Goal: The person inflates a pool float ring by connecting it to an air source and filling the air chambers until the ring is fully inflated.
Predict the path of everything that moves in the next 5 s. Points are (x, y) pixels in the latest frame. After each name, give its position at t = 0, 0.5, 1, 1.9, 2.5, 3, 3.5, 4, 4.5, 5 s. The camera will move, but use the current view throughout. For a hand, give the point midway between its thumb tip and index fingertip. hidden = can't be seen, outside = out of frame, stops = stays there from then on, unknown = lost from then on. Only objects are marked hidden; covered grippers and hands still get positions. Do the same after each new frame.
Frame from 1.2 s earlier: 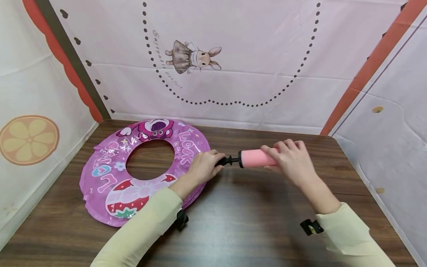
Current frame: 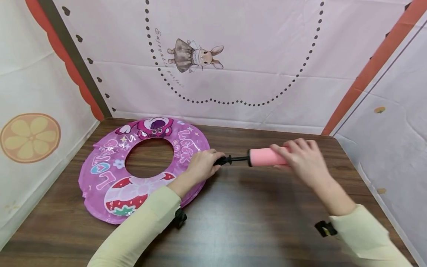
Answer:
pink hand air pump: (262, 157) (250, 160) (283, 154) (261, 161) (261, 159) (256, 160) (282, 155) (251, 161) (275, 159) (256, 159)
right hand: (273, 156) (255, 159) (303, 156) (271, 160) (271, 160) (265, 160) (300, 156) (257, 161) (290, 159) (266, 159)

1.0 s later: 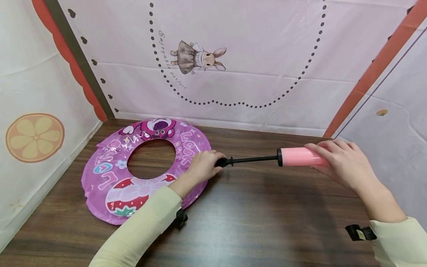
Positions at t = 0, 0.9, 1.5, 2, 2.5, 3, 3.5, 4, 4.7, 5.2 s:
pink hand air pump: (286, 156) (263, 163) (262, 161) (258, 162) (284, 157) (253, 163) (277, 161) (258, 161) (277, 159) (257, 159)
right hand: (306, 159) (273, 163) (273, 162) (267, 163) (302, 159) (259, 163) (292, 161) (268, 161) (296, 159) (266, 159)

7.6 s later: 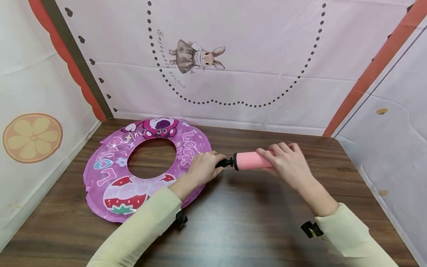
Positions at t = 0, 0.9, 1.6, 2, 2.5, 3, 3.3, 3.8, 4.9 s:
pink hand air pump: (253, 160) (268, 160) (264, 160) (275, 159) (253, 159) (281, 156) (259, 158) (257, 160) (255, 163)
right hand: (260, 160) (281, 160) (276, 160) (288, 158) (261, 158) (296, 158) (268, 159) (267, 161) (263, 164)

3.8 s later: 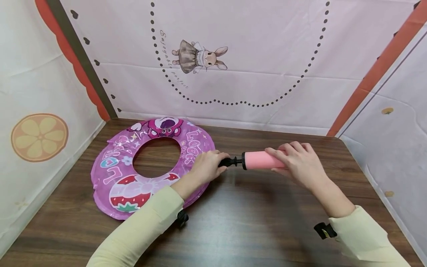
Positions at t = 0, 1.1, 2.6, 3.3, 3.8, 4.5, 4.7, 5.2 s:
pink hand air pump: (259, 160) (257, 163) (277, 159) (255, 161) (280, 159) (255, 160) (259, 160) (285, 158)
right hand: (268, 161) (265, 164) (291, 159) (260, 161) (296, 159) (261, 160) (266, 160) (298, 158)

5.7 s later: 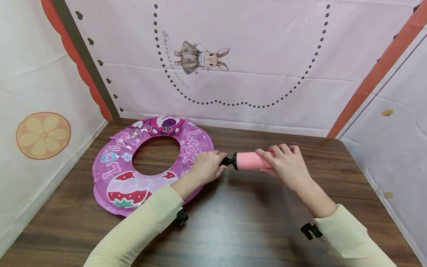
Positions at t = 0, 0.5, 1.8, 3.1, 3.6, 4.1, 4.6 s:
pink hand air pump: (252, 160) (278, 159) (283, 158) (283, 158) (254, 157) (268, 160) (263, 161)
right hand: (258, 160) (293, 160) (298, 159) (301, 160) (260, 158) (281, 160) (272, 161)

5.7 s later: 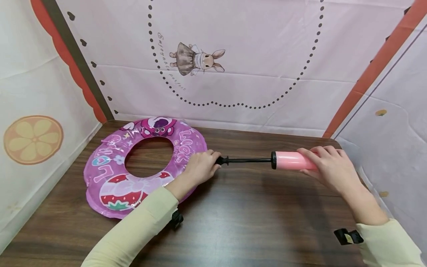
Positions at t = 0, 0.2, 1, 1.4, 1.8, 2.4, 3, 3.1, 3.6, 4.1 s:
pink hand air pump: (281, 160) (259, 162) (268, 161) (267, 160) (250, 161) (283, 160) (250, 162) (251, 162) (283, 157) (251, 159)
right hand: (296, 162) (269, 162) (280, 161) (279, 160) (256, 161) (295, 161) (254, 162) (256, 163) (296, 159) (256, 160)

